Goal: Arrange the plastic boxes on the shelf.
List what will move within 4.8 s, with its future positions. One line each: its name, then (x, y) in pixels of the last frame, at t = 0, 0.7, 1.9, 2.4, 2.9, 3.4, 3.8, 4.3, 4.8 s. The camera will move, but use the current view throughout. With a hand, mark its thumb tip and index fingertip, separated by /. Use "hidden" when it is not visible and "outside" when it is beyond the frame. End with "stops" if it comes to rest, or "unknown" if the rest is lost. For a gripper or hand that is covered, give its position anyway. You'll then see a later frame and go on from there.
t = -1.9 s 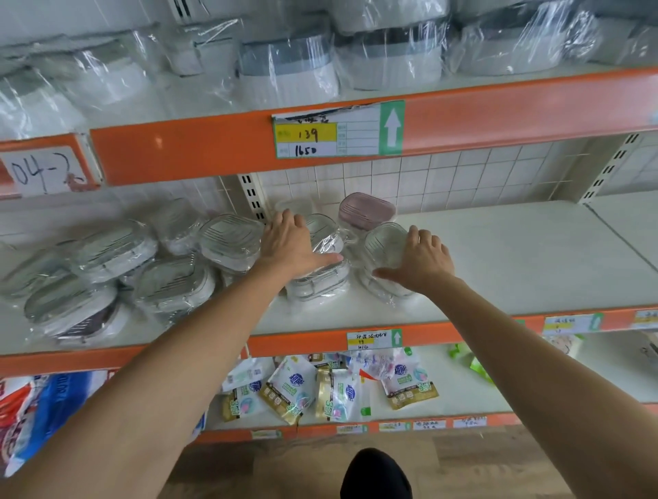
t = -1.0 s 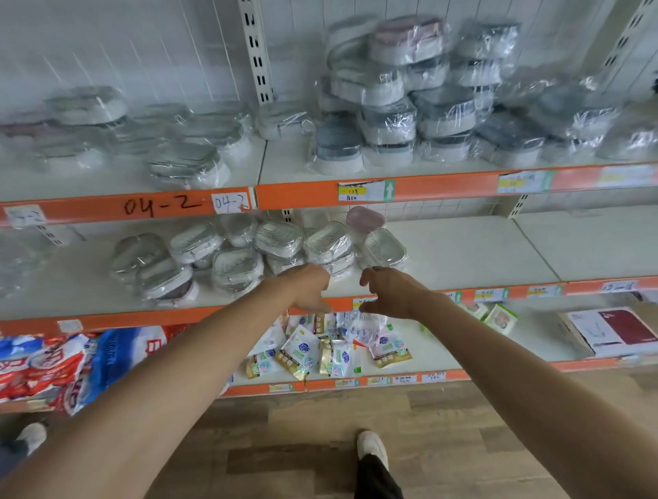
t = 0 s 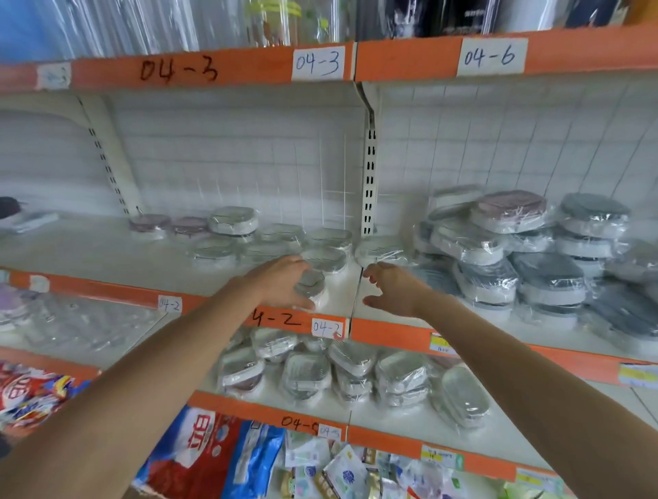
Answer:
wrapped green-lidded plastic box: (309, 287) (309, 287) (309, 279) (309, 350) (248, 411) (204, 411) (229, 369) (233, 350) (240, 348)
wrapped green-lidded plastic box: (325, 261) (325, 261) (361, 245) (376, 313) (324, 399) (278, 414) (292, 374) (298, 354) (296, 353)
left hand: (317, 308)/(311, 267) (283, 305)/(307, 257) (299, 307)/(308, 256) (312, 379)/(289, 323) (253, 447)/(231, 376) (206, 439)/(190, 391) (236, 388)/(208, 357) (245, 359)/(219, 336) (250, 354)/(228, 328)
right hand: (363, 297)/(364, 271) (316, 268)/(333, 239) (346, 266)/(381, 229) (370, 348)/(402, 293) (323, 437)/(346, 366) (268, 445)/(307, 392) (286, 396)/(315, 359) (292, 367)/(316, 333) (290, 367)/(313, 330)

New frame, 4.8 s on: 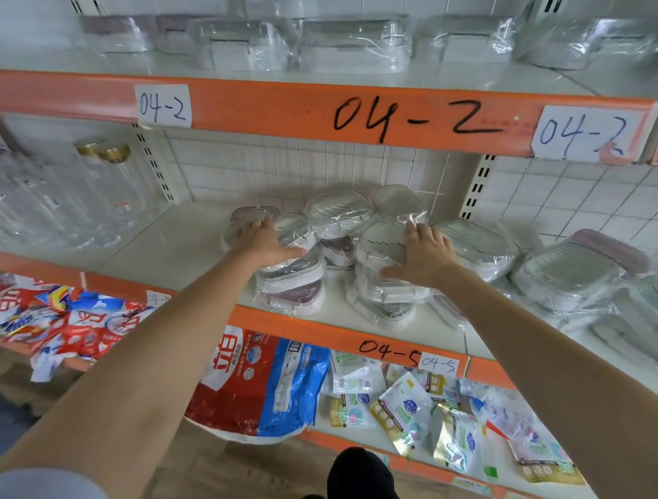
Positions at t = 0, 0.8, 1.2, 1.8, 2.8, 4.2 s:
wrapped green-lidded plastic box: (289, 241) (279, 255) stops
wrapped green-lidded plastic box: (242, 46) (242, 46) (242, 46) (242, 46) (242, 46) outside
wrapped green-lidded plastic box: (355, 46) (355, 46) (355, 46) (355, 46) (355, 46) outside
left hand: (306, 250)/(266, 213) (295, 295)/(286, 267) (281, 348)/(262, 327) (265, 135)/(254, 127) (246, 43)/(242, 11) (323, 3)/outside
right hand: (376, 270)/(409, 215) (363, 310)/(375, 272) (347, 364)/(356, 302) (325, 167)/(337, 109) (350, 36)/outside (428, 23)/outside

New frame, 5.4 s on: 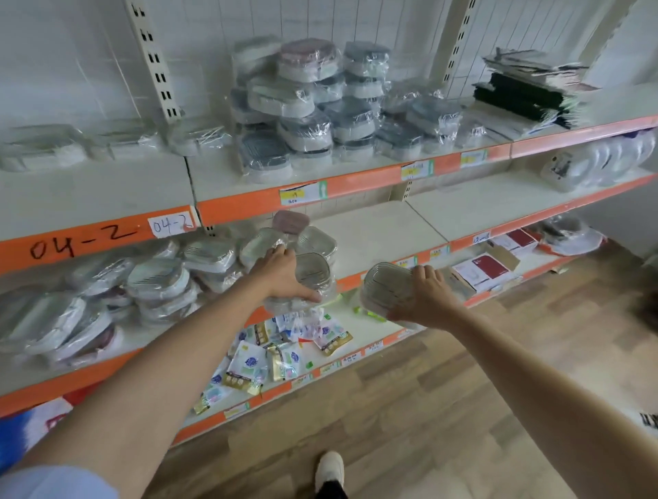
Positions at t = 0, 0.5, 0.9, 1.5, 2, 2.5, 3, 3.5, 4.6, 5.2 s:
wrapped green-lidded plastic box: (309, 277) (354, 245) (366, 231) (337, 227) (343, 226) (337, 228) (337, 228) (337, 228) hidden hidden
wrapped green-lidded plastic box: (389, 289) (405, 257) (403, 243) (369, 241) (371, 239) (375, 239) (375, 239) (375, 239) hidden hidden
left hand: (321, 299)/(290, 248) (369, 259)/(335, 228) (383, 241)/(350, 225) (353, 232)/(326, 221) (355, 231)/(338, 216) (370, 256)/(361, 246) (352, 286)/(336, 280) (313, 293)/(293, 277) (125, 175)/(101, 155) (129, 144)/(107, 124)
right hand: (383, 317)/(412, 273) (403, 271)/(421, 245) (403, 256)/(416, 234) (372, 254)/(377, 231) (372, 243)/(377, 222) (391, 252)/(387, 238) (378, 271)/(367, 255) (345, 288)/(330, 264) (193, 165)/(183, 137) (199, 151)/(196, 112)

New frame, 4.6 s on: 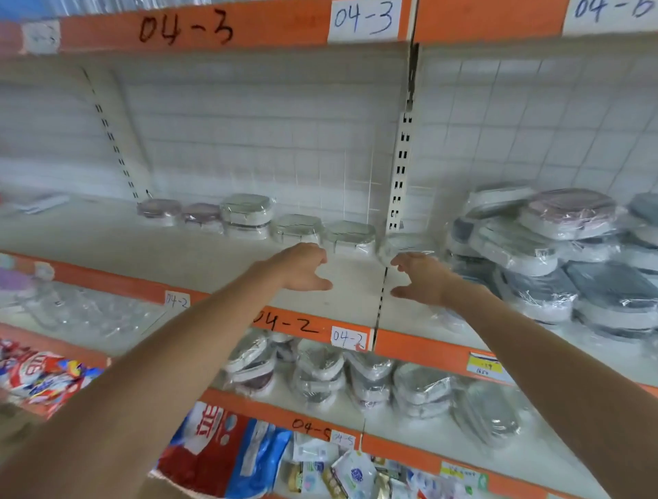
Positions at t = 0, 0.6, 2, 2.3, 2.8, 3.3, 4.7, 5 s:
wrapped green-lidded plastic box: (350, 238) (350, 238) (348, 234) (334, 238) (326, 258) (398, 393) (572, 413) (549, 383)
wrapped green-lidded plastic box: (407, 247) (407, 247) (397, 243) (385, 247) (396, 264) (492, 414) (643, 475) (609, 437)
left hand: (333, 281)/(325, 257) (349, 245)/(342, 224) (349, 251)/(337, 222) (339, 260)/(314, 220) (336, 291)/(300, 234) (409, 443)/(366, 349) (587, 447)/(541, 393) (564, 410)/(525, 363)
right hand: (389, 289)/(392, 258) (400, 266)/(413, 230) (396, 263)/(415, 228) (388, 268)/(405, 230) (391, 295)/(416, 244) (490, 470)/(528, 381) outside (600, 460)/(632, 432)

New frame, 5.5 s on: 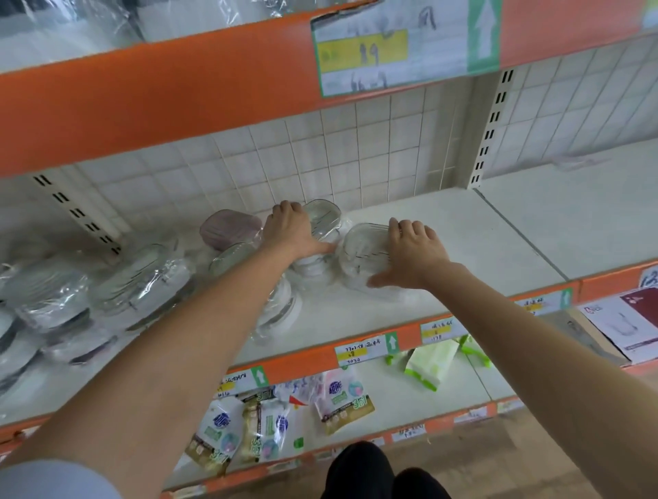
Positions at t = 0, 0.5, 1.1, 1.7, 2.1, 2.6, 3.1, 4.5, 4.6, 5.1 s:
left hand: (339, 249)/(292, 207) (328, 285)/(316, 248) (253, 414)/(238, 378) unknown
right hand: (362, 282)/(391, 216) (371, 296)/(375, 257) (332, 404)/(330, 342) unknown

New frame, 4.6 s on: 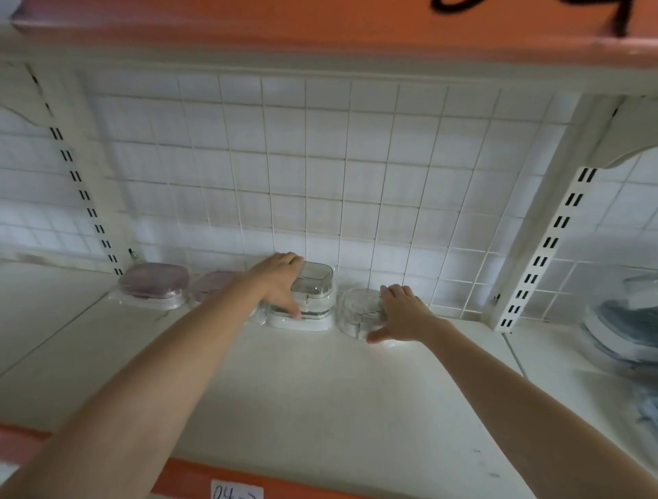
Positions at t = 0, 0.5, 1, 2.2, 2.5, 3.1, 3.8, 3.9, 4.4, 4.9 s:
wrapped green-lidded plastic box: (309, 285) (324, 308) (399, 399) outside outside (327, 494) (360, 429) (362, 430) (355, 437) (355, 437)
wrapped green-lidded plastic box: (365, 313) (383, 354) (508, 452) outside outside outside (420, 474) (421, 473) (433, 497) (433, 497)
left hand: (303, 316)/(303, 253) (322, 348)/(309, 278) (419, 469)/(363, 352) outside outside outside/(302, 453) (375, 449)/(343, 396) (376, 448)/(344, 393) (374, 486)/(361, 431) outside
right hand: (362, 338)/(380, 290) (385, 389)/(400, 330) outside/(516, 399) outside outside outside (404, 479)/(446, 442) (404, 476)/(446, 440) (378, 489)/(395, 448) outside

